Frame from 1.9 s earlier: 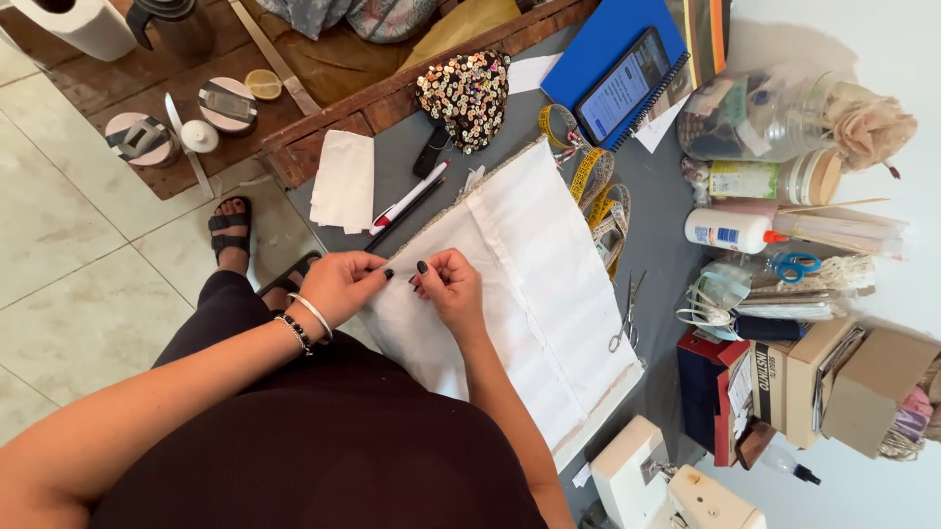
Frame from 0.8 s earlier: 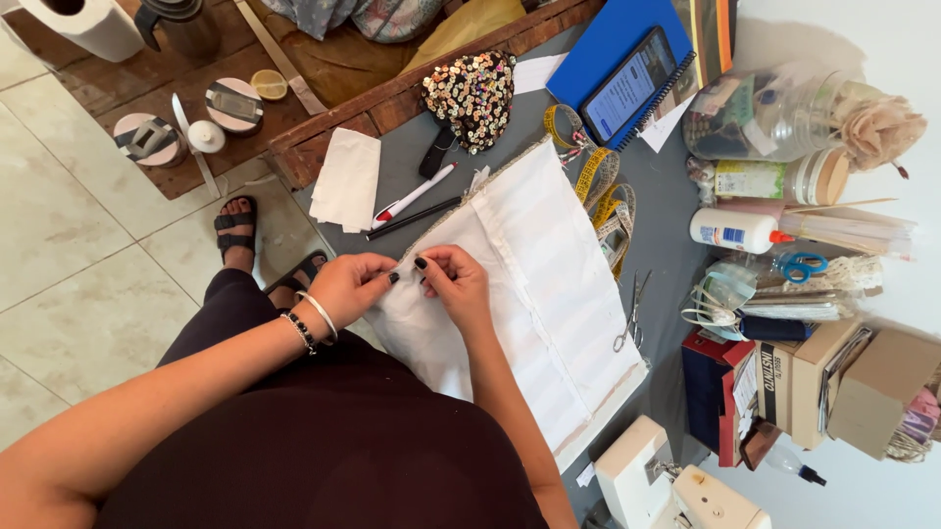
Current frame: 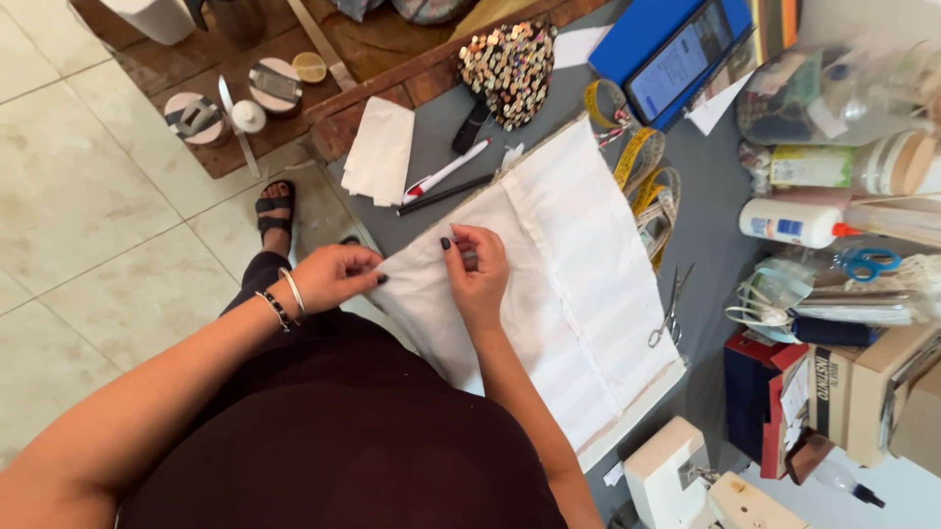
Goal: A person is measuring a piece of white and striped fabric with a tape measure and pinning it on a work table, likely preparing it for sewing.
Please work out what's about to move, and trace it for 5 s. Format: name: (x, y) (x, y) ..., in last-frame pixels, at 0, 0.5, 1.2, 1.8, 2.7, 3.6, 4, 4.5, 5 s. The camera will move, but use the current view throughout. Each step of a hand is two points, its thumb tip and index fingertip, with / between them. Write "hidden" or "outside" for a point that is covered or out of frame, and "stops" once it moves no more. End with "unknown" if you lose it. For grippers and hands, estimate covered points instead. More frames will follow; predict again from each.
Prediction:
white and beige-striped layered fabric: (541, 294) (535, 305) (532, 308) (537, 311) (570, 271) (596, 299) (610, 312) (602, 318) (608, 324)
left hand: (381, 280)/(389, 271) (362, 293)/(372, 288) (360, 284)/(363, 278) (368, 293)/(382, 264) (453, 206)/(443, 187) (467, 238)/(462, 213) (498, 289)/(524, 287) (483, 291)/(494, 294) (497, 305)/(517, 303)
right hand: (448, 238)/(455, 227) (403, 292)/(418, 259) (548, 313)/(561, 299) (644, 280)/(640, 279) (692, 337)/(700, 342) (677, 383)/(712, 376) (572, 317)/(606, 292) (520, 373)/(529, 346) (536, 372)/(535, 355)

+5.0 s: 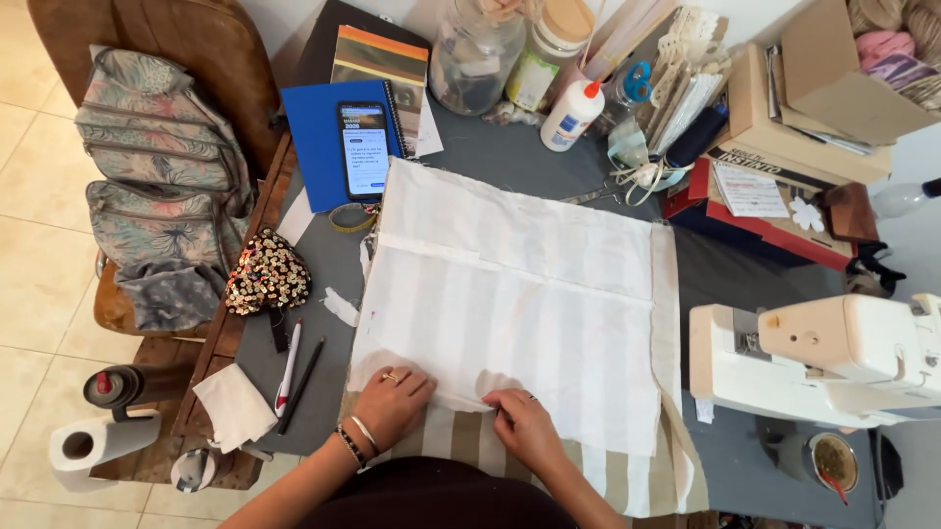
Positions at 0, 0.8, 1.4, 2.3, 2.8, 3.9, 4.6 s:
white and beige-striped layered fabric: (515, 323) (513, 319) (510, 320) (491, 308) (488, 309) (505, 322) (503, 323)
left hand: (420, 399)/(433, 382) (383, 398)/(402, 386) (464, 345)/(472, 314) (483, 392)/(494, 349) (487, 403)/(500, 347) (379, 436)/(369, 391) (360, 394)/(347, 356)
right hand: (501, 414)/(486, 402) (515, 424)/(494, 406) (485, 339)/(484, 319) (520, 378)/(551, 348) (513, 407)/(545, 365) (485, 363)/(496, 326) (373, 369)/(363, 355)

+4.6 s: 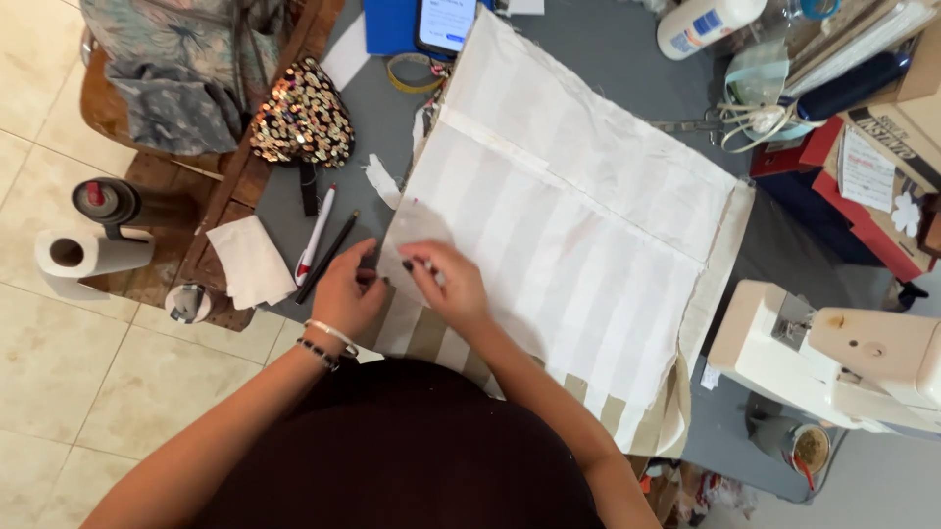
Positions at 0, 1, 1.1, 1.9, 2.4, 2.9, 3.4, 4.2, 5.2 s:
white and beige-striped layered fabric: (556, 250) (536, 226) (534, 224) (530, 223) (527, 213) (530, 223) (534, 233) (575, 281) (582, 293)
thin metal sewing pin: hidden (325, 129) (347, 130) (416, 246) (411, 253) (413, 256) (401, 246) hidden hidden
left hand: (379, 284)/(372, 240) (409, 255)/(403, 240) (408, 255)/(403, 242) (407, 254)/(403, 248) (410, 257)/(408, 249) (401, 258)/(409, 252) (388, 257)/(381, 226) (681, 409)/(654, 391) (654, 404)/(642, 397)
right hand: (406, 265)/(398, 248) (325, 127)/(318, 126) (348, 132)/(341, 127) (419, 242)/(426, 240) (411, 248)/(411, 246) (413, 251)/(415, 252) (501, 303)/(518, 280) (670, 434)/(681, 427) (647, 447)/(654, 425)

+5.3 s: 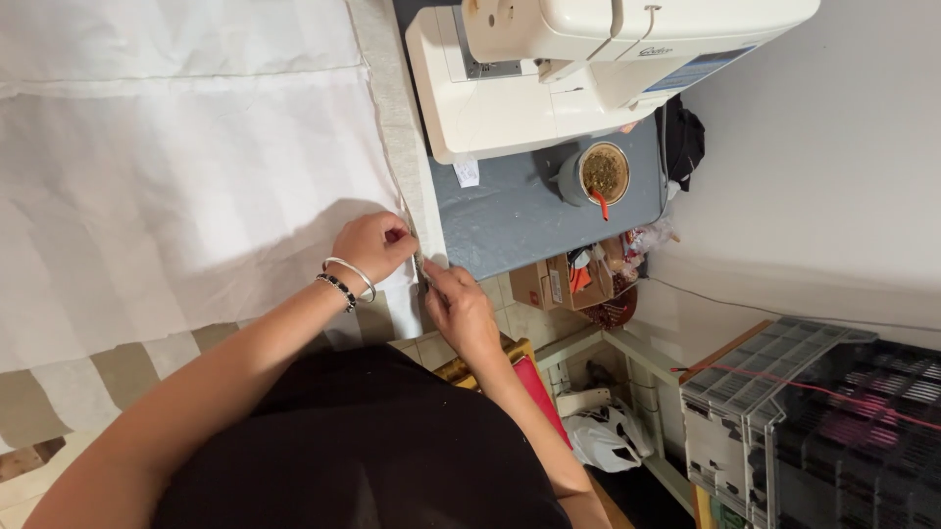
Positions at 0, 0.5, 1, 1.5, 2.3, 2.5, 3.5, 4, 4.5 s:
white and beige-striped layered fabric: (198, 191) (203, 190) (204, 186) (201, 190) (141, 176) (103, 192) (175, 214) (62, 139) (46, 111)
left hand: (416, 241)/(410, 239) (416, 247)/(408, 245) (414, 248)/(405, 241) (409, 258)/(403, 253) (419, 264)/(414, 265) (414, 272)/(414, 269) outside outside outside
right hand: (431, 292)/(424, 267) (430, 297)/(417, 264) (432, 294)/(419, 262) (437, 290)/(430, 262) (426, 295)/(416, 268) (435, 307)/(427, 280) (384, 29)/outside outside outside

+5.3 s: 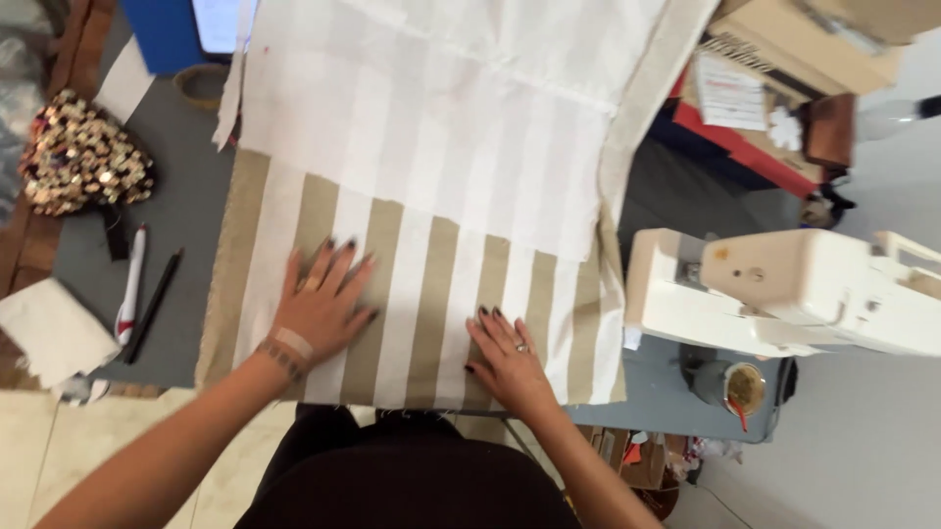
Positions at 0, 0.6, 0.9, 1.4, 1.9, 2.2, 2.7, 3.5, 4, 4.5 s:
white and beige-striped layered fabric: (434, 191) (436, 197) (437, 218) (412, 270) (297, 284) (296, 291) (322, 274) (318, 258) (329, 255) (339, 254)
left hand: (370, 313)/(374, 262) (286, 402)/(320, 382) (278, 396)/(295, 405) (240, 393)/(235, 397) outside outside (9, 210)/(30, 161) (300, 368)/(297, 309) (319, 437)/(329, 412) (307, 437)/(327, 428)
right hand: (468, 364)/(466, 323) (604, 273)/(597, 250) (603, 300)/(598, 276) (550, 379)/(558, 350) (433, 423)/(437, 391) (577, 257)/(593, 231) (598, 312)/(603, 305) (578, 354)/(589, 350) (572, 355)/(591, 348) (582, 357)/(591, 348)

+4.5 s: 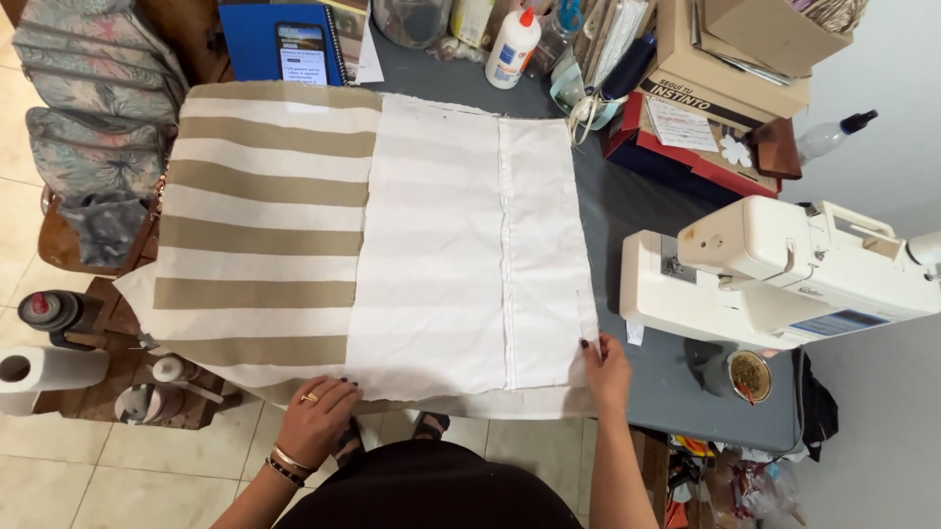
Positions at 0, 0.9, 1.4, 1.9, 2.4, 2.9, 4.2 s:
white and beige-striped layered fabric: (375, 250) (385, 254) (399, 251) (376, 251) (363, 241) (357, 245) (352, 258)
left hand: (344, 402)/(361, 394) (390, 381)/(387, 366) (426, 391)/(437, 379) (420, 401)/(425, 388) (419, 397)/(429, 393) (412, 398)/(421, 396) (431, 400)/(435, 399)
right hand: (588, 344)/(596, 340) (499, 329)/(498, 307) (442, 305)/(436, 277) (399, 149)/(410, 126) (406, 121)/(422, 104) (405, 103)/(405, 92) (404, 130)/(401, 115)

